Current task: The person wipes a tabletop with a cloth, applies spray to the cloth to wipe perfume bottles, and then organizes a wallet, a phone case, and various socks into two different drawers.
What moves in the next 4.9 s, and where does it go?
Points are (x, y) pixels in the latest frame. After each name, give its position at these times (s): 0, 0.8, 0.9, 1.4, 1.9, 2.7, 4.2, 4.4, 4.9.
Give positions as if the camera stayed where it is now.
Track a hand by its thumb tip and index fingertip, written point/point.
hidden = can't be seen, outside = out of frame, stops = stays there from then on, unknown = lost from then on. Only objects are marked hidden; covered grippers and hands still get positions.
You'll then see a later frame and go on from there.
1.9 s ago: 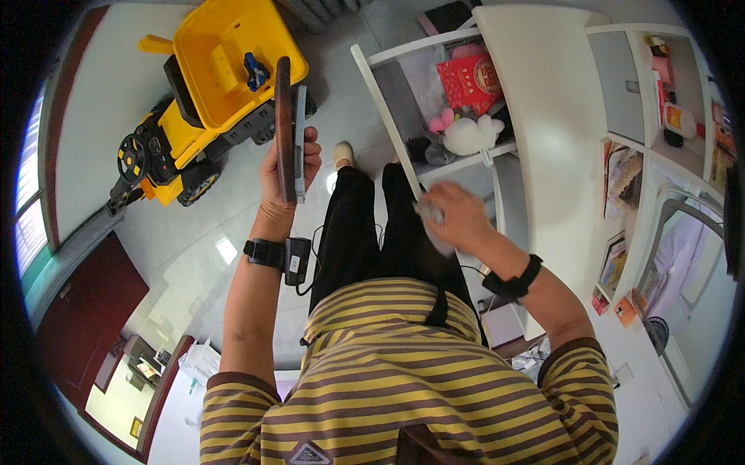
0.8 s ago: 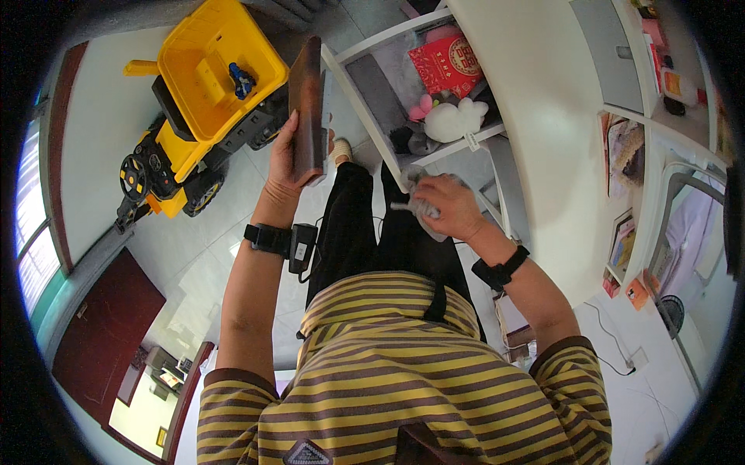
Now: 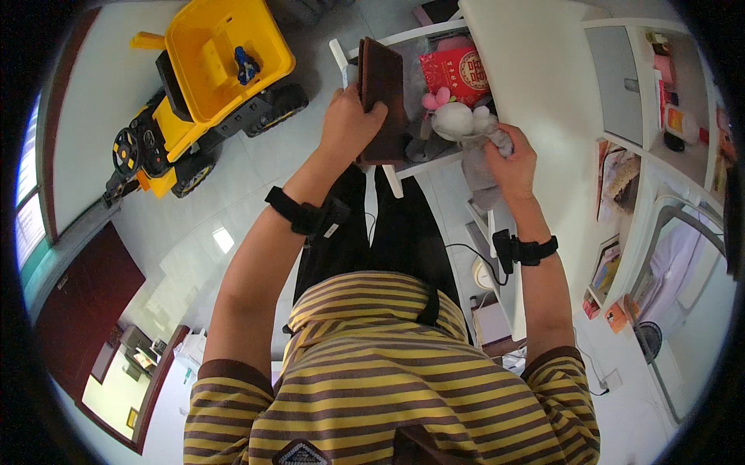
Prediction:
brown wallet with light blue phone case: (382, 100) (405, 97) (407, 97) (412, 96) (410, 92) (410, 131) stops
grey cleaning cloth: (480, 160) (478, 183) (480, 195) (474, 202) (464, 217) (453, 204) (443, 195) (474, 169) (450, 192)
white plush bunny with pink ears: (458, 119) (483, 127) (478, 147) (480, 161) (449, 189) (442, 160) (410, 98) stops
left hand: (380, 104)/(363, 97) (401, 101)/(374, 58) (404, 101)/(375, 60) (405, 101)/(389, 84) (408, 105)/(371, 82) (392, 116)/(402, 96) (431, 91)/(448, 71) (397, 80)/(413, 56) (367, 99)/(365, 104)
right hand: (488, 143)/(498, 123) (481, 163)/(499, 117) (481, 179)/(492, 134) (477, 192)/(496, 149) (461, 217)/(462, 177) (456, 194)/(456, 144) (451, 180)/(465, 158) (477, 167)/(496, 149) (451, 201)/(457, 185)

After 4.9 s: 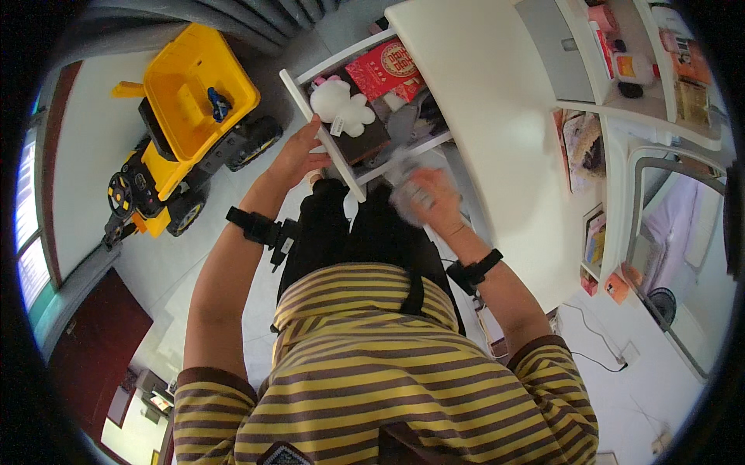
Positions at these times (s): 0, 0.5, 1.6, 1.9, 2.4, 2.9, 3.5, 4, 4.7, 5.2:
grey cleaning cloth: (410, 191) (405, 170) (426, 262) (415, 280) (430, 280) (428, 287) (436, 273) (431, 282) (517, 288) (517, 286)
white plush bunny with pink ears: (339, 106) (339, 106) (406, 73) (408, 83) (415, 92) (414, 90) hidden hidden hidden hidden
small white drawer: (368, 112) (377, 101) (402, 89) (397, 90) (398, 87) (396, 84) (410, 92) (408, 100) stops
left hand: (317, 118)/(322, 123) (345, 94)/(346, 105) (399, 57)/(391, 75) (388, 71)/(386, 65) (413, 73)/(400, 86) (414, 80)/(395, 81) (403, 39)/(432, 64) (424, 136)/(425, 146) (467, 252)/(467, 243) (478, 239)/(466, 226)
right hand: (414, 199)/(415, 183) (407, 191)/(408, 171) (424, 267)/(437, 255) (414, 284)/(426, 274) (426, 285)/(439, 275) (428, 293)/(441, 284) (437, 278)/(450, 268) (440, 283)/(454, 278) (524, 276)/(538, 270) (523, 275)/(537, 268)

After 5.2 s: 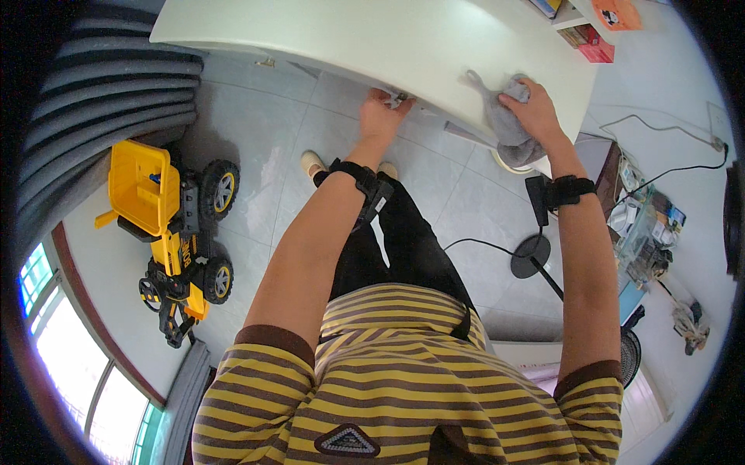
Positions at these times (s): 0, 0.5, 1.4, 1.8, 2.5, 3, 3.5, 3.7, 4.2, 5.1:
grey cleaning cloth: (511, 119) (518, 119) (524, 120) (519, 118) (514, 107) (435, 86) (295, 157) (371, 197) (434, 223) (567, 165)
wide white sock drawer: (402, 95) (413, 90) (424, 116) (383, 125) (379, 135) stops
pair of grey socks: hidden hidden (410, 167) (410, 167) (410, 167) (410, 167) (410, 167) (410, 167) (410, 167) (436, 157)
left hand: (411, 101)/(393, 101) (419, 106)/(407, 109) (402, 140)/(389, 134) (382, 174)/(371, 167) (372, 194)/(362, 187) (324, 188)/(324, 185) (263, 165)/(268, 144) (273, 169)/(279, 152) (322, 168)/(330, 153) (401, 145)/(396, 130)
right hand: (501, 97)/(517, 81) (508, 94)/(527, 80) (509, 93)/(527, 78) (505, 93)/(529, 75) (506, 87)/(528, 74) (431, 69)/(444, 45) (291, 178)/(279, 162) (363, 216)/(356, 206) (425, 242)/(432, 224) (568, 156)/(589, 149)

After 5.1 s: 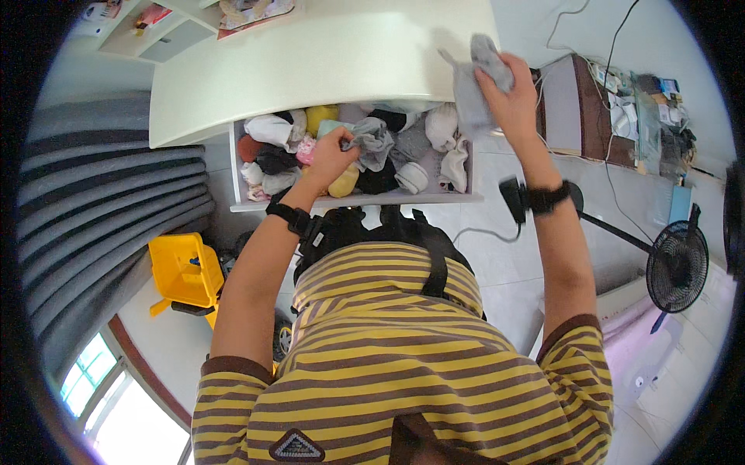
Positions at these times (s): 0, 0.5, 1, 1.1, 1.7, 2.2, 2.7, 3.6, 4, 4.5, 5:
grey cleaning cloth: (480, 84) (419, 51) stops
pair of grey socks: (370, 141) (317, 134) (255, 105) (228, 99) (238, 46) (235, 92) (255, 80) (227, 96) (219, 119) (200, 160) (211, 145)
left hand: (359, 150)/(351, 141) (319, 144)/(316, 131) (252, 114)/(263, 100) (236, 96)/(251, 86) (246, 70)/(263, 57) (240, 94)/(243, 84) (249, 128)/(230, 97) (246, 120)/(238, 116) (250, 133)/(234, 106) (239, 153)/(241, 121) (233, 165)/(226, 131)
right hand: (482, 77)/(499, 60) (365, 114)/(356, 138) (376, 39)/(374, 37) (412, 18)/(407, 17) (286, 26)/(291, 27) (261, 97)/(263, 116) (294, 67)/(302, 50) (260, 83)/(273, 69) (251, 121)/(258, 88) (247, 162)/(241, 119) (283, 75)/(282, 75)

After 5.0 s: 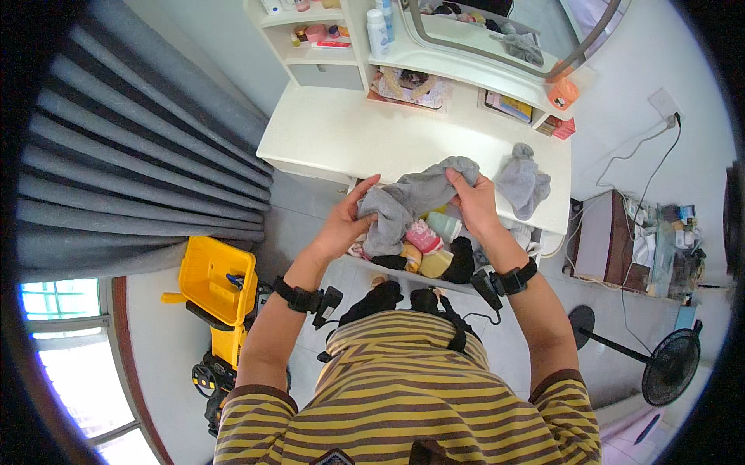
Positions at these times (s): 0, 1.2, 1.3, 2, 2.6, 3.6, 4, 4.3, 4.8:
pair of grey socks: (410, 200) (402, 206) (401, 206) (402, 227) (399, 220) (389, 202) (398, 206) (404, 199) (416, 197)
left hand: (378, 218)/(382, 188) (364, 217)/(374, 196) (363, 219)/(375, 198) (373, 211)/(388, 198) (391, 219)/(389, 209) (360, 204)/(356, 202) (363, 199)/(367, 196) (371, 192)/(380, 191) (386, 186)/(385, 180)
right hand: (451, 170)/(445, 168) (446, 207)/(426, 172) (444, 208)/(425, 174) (407, 205)/(395, 208) (404, 217)/(404, 204) (438, 201)/(443, 199) (444, 208)/(430, 192) (449, 205)/(440, 194) (439, 225)/(441, 175)

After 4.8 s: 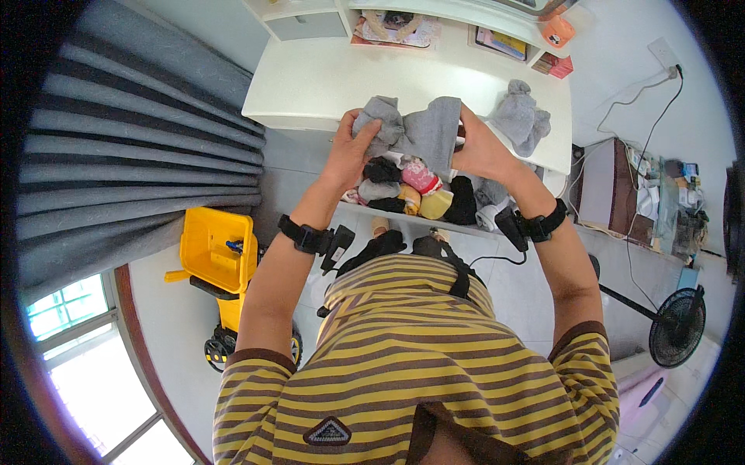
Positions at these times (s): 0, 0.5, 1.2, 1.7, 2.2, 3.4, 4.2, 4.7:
pair of grey socks: (410, 131) (421, 151) (396, 128) (407, 160) (443, 195) (444, 184) (472, 185) (466, 175)
white sock: (521, 187) (521, 187) (521, 187) (521, 187) (521, 187) (521, 187) (566, 209) (588, 213)
left hand: (377, 121)/(376, 117) (406, 168)/(421, 148) (395, 134)/(379, 123) (402, 156)/(390, 154) (447, 200)/(447, 185) (445, 194)/(443, 174) (471, 195)/(468, 178) (465, 186)/(463, 165)
right hand: (437, 158)/(435, 107) (428, 168)/(418, 142) (383, 189)/(384, 173) (413, 177)/(426, 158) (452, 197)/(458, 197) (461, 188)/(461, 184) (517, 213)/(521, 210) (572, 224)/(568, 218)

